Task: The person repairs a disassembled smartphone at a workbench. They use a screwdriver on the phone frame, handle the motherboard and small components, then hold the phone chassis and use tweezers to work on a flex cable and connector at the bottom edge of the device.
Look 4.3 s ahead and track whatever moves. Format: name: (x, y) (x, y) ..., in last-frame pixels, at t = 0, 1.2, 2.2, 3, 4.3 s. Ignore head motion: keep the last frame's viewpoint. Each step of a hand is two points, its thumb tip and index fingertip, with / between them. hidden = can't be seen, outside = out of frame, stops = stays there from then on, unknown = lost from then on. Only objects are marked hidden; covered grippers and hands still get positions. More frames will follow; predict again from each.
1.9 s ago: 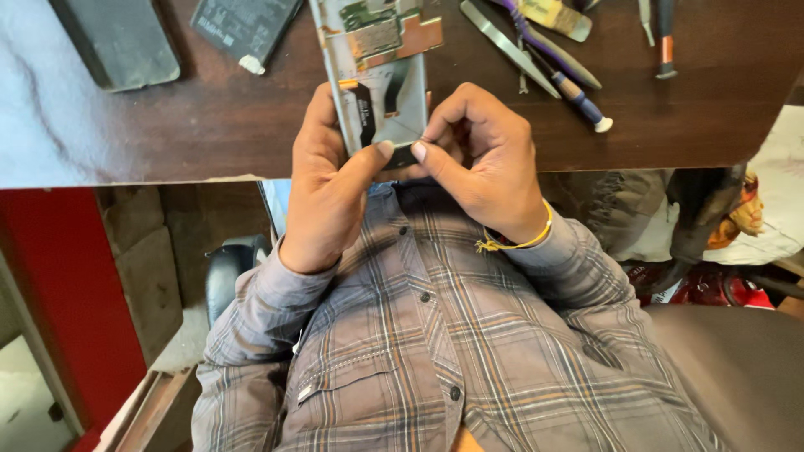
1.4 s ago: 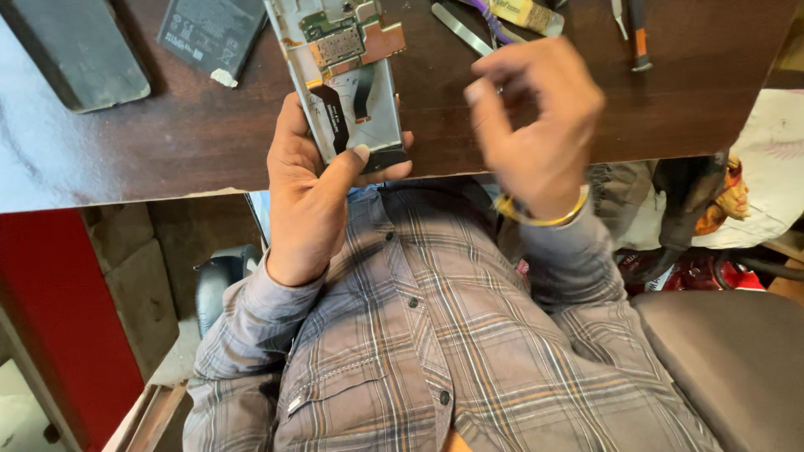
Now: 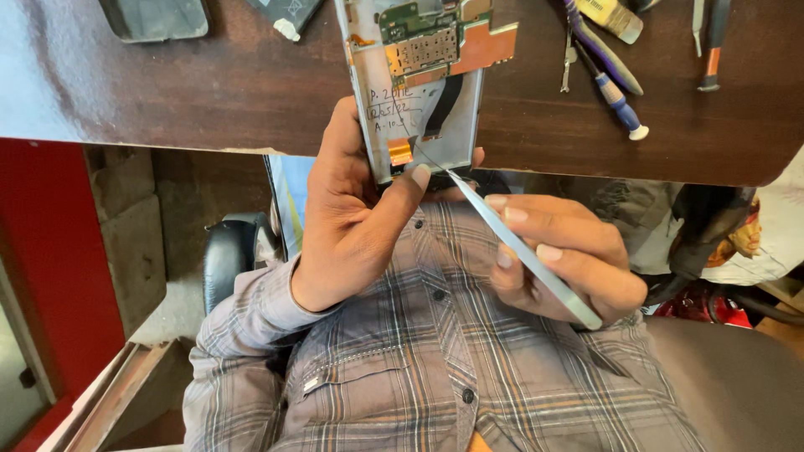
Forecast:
open smartphone chassis with motherboard and flex cables: (417, 73) (424, 89) stops
silver metal tweezers: (524, 251) (542, 257) (538, 258) (545, 259) (533, 255)
left hand: (417, 169)/(408, 115) (415, 180)/(412, 111) (416, 183)/(414, 116) (414, 181)/(412, 116) (419, 185)/(413, 132)
right hand: (497, 245)/(563, 243) (522, 253)/(577, 236) (517, 251)/(577, 242) (523, 258)/(587, 249) (511, 254)/(574, 245)

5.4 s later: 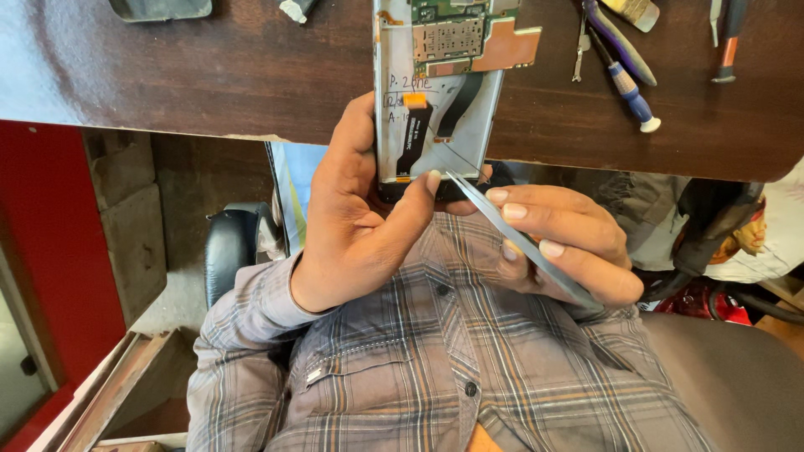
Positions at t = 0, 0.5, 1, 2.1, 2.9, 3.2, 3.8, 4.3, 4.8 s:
silver metal tweezers: (525, 244) (530, 234) (544, 238) (567, 220) (557, 224) stops
right hand: (499, 242)/(564, 243) (511, 232)/(571, 228) (522, 236)/(587, 227) (547, 218)/(605, 202) (536, 223)/(597, 202) stops

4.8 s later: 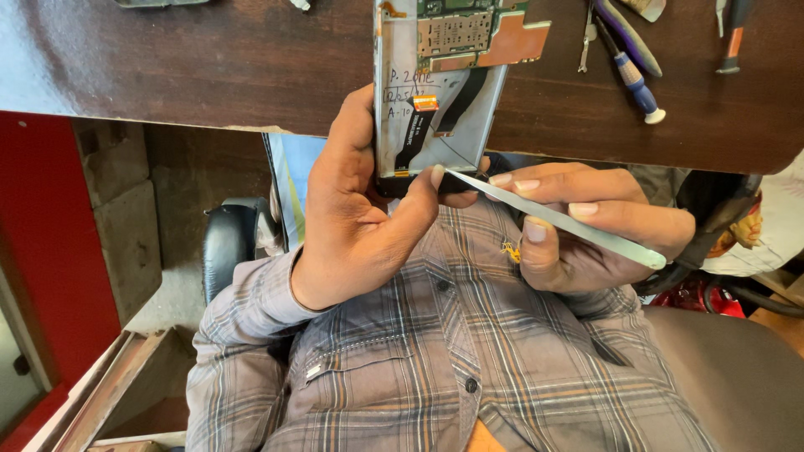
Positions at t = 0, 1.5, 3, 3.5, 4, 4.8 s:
open smartphone chassis with motherboard and flex cables: (441, 65) (458, 72) (459, 71) (456, 21) outside outside
silver metal tweezers: (557, 218) (571, 242) (558, 247) (531, 191) (563, 93) (592, 99)
left hand: (432, 170)/(416, 98) (424, 179)/(429, 78) (426, 181)/(430, 83) (427, 130)/(436, 53) (436, 73)/outside (440, 77)/outside
right hand: (535, 216)/(598, 196) (524, 234)/(597, 212) (516, 236)/(594, 224) (496, 183)/(556, 171) (531, 75)/(522, 71) (548, 96)/(596, 75)

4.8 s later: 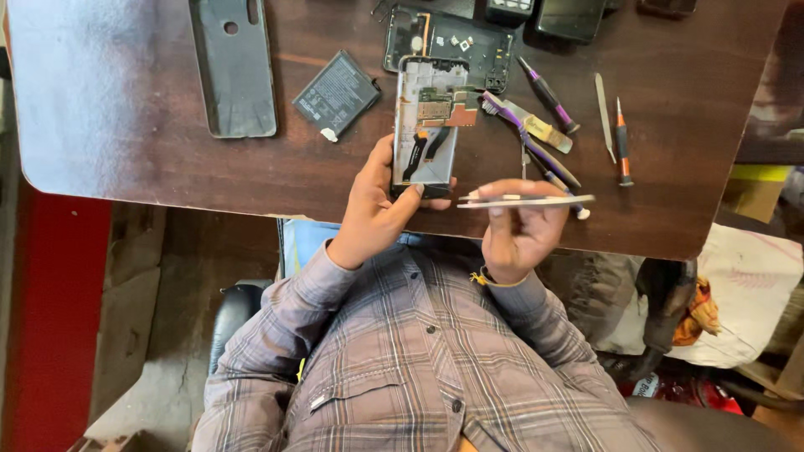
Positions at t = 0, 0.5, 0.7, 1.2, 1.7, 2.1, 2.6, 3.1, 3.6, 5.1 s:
silver metal tweezers: (526, 201) (480, 220) (483, 215) (481, 220) (478, 220) (482, 220) (483, 217) (480, 222) (490, 225) (473, 228)
right hand: (495, 199)/(526, 185) (457, 209)/(476, 200) (460, 207)/(479, 196) (456, 210)/(478, 201) (454, 204)/(474, 201) (454, 203)/(476, 202) (458, 202)/(477, 199) (456, 204)/(474, 203) (462, 208)/(486, 208) (456, 207)/(472, 207)

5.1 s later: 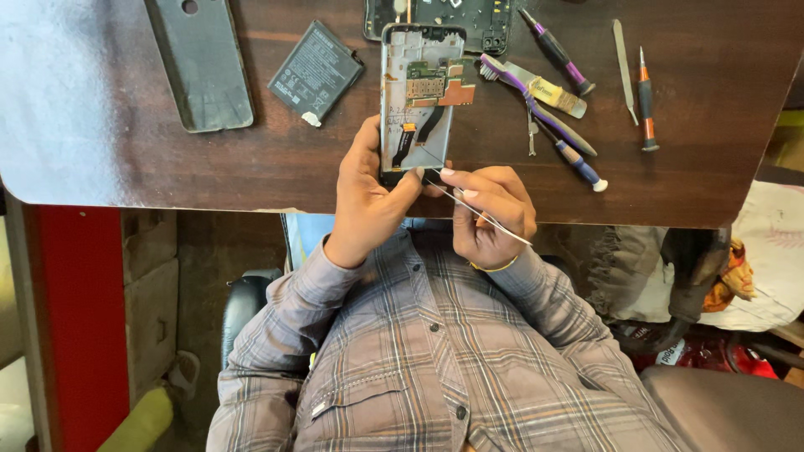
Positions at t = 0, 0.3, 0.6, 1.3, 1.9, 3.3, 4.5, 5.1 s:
silver metal tweezers: (480, 213) (499, 214) (488, 210) (488, 208) (483, 213) (498, 225) (485, 215) (485, 218)
right hand: (460, 189)/(477, 191) (473, 195)/(497, 195) (465, 191)/(485, 187) (465, 189)/(484, 186) (462, 190)/(479, 190) (469, 200)/(496, 203) (464, 193)/(483, 194) (465, 195)/(485, 197)

